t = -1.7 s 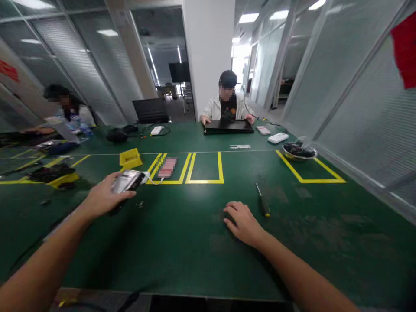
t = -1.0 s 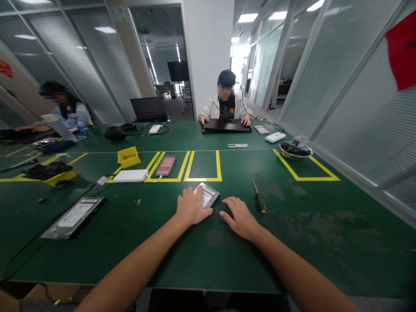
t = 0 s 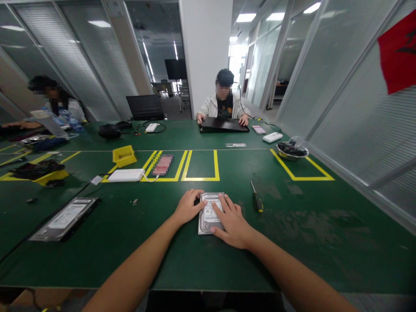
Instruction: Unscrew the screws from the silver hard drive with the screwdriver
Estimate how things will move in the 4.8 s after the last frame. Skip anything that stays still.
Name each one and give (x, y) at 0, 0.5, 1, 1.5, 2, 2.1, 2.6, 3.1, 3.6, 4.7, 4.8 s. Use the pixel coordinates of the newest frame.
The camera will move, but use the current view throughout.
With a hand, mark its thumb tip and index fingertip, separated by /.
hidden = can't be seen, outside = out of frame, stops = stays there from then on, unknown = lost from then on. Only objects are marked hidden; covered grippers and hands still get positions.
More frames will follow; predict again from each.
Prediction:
small metal screw: hidden hidden hidden hidden (132, 202) (132, 202) (129, 202) hidden hidden (202, 193) (202, 194)
left hand: (205, 201)/(204, 193) (198, 200)/(198, 193) (128, 197)/(127, 197) (131, 201)/(131, 200) (131, 202)/(130, 204) unknown
right hand: (212, 230)/(212, 203) (209, 239)/(211, 205) stops

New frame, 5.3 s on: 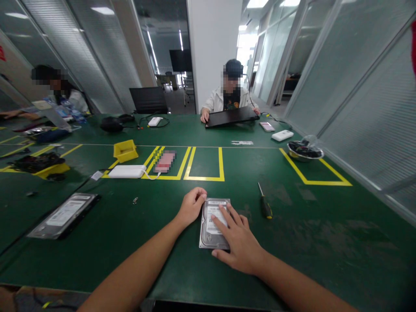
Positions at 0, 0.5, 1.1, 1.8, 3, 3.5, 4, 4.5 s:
black and yellow screwdriver: (265, 204) (265, 204) (265, 204) (265, 204) (265, 204) (265, 204) (261, 190) (260, 191)

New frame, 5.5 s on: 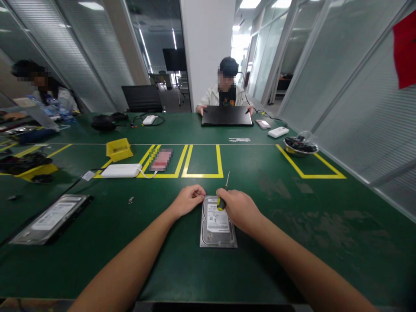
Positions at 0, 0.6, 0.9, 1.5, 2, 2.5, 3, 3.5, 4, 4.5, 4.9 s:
black and yellow screwdriver: (223, 198) (221, 200) (221, 199) (221, 199) (221, 199) (221, 199) (221, 199) (221, 197) (218, 199) (222, 191) (223, 186)
right hand: (227, 201)/(219, 200) (215, 208)/(215, 199) (215, 208)/(215, 200) (215, 207)/(215, 200) (215, 207)/(215, 200) (215, 207)/(215, 199) (216, 207)/(215, 198) (215, 206)/(214, 197) (213, 205)/(213, 196) (216, 195)/(215, 186) (216, 190)/(215, 180)

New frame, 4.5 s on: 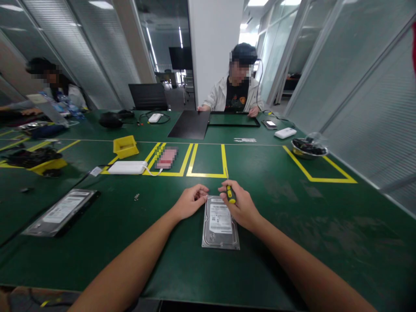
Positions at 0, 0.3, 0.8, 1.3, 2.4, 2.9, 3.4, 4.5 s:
black and yellow screwdriver: (230, 192) (231, 187) (232, 166) (224, 163) (214, 176) stops
right hand: (222, 195)/(222, 186) (224, 190)/(223, 180) (224, 167)/(229, 165) (222, 161)/(224, 153) (214, 171)/(211, 165) stops

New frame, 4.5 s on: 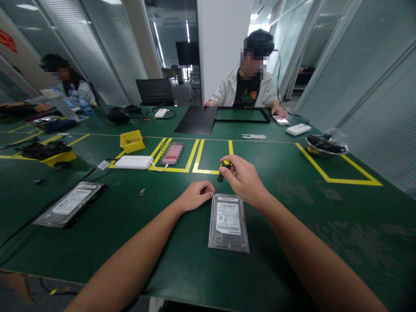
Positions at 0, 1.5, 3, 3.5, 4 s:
left hand: (213, 194)/(213, 195) (213, 194)/(212, 195) (223, 208)/(215, 196) stops
right hand: (222, 168)/(220, 163) (221, 173)/(213, 165) (220, 172)/(214, 167) (221, 171)/(214, 168) (216, 175)/(212, 171)

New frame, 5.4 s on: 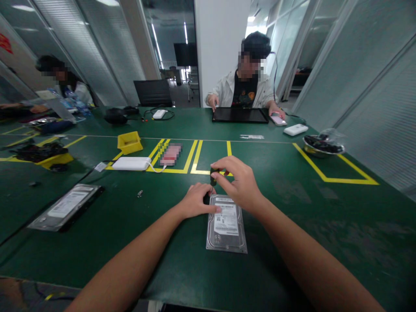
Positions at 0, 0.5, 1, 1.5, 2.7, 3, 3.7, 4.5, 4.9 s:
left hand: (221, 210)/(213, 197) (221, 211)/(213, 196) (220, 211)/(212, 197) (219, 208)/(213, 196) (210, 194)/(209, 196) stops

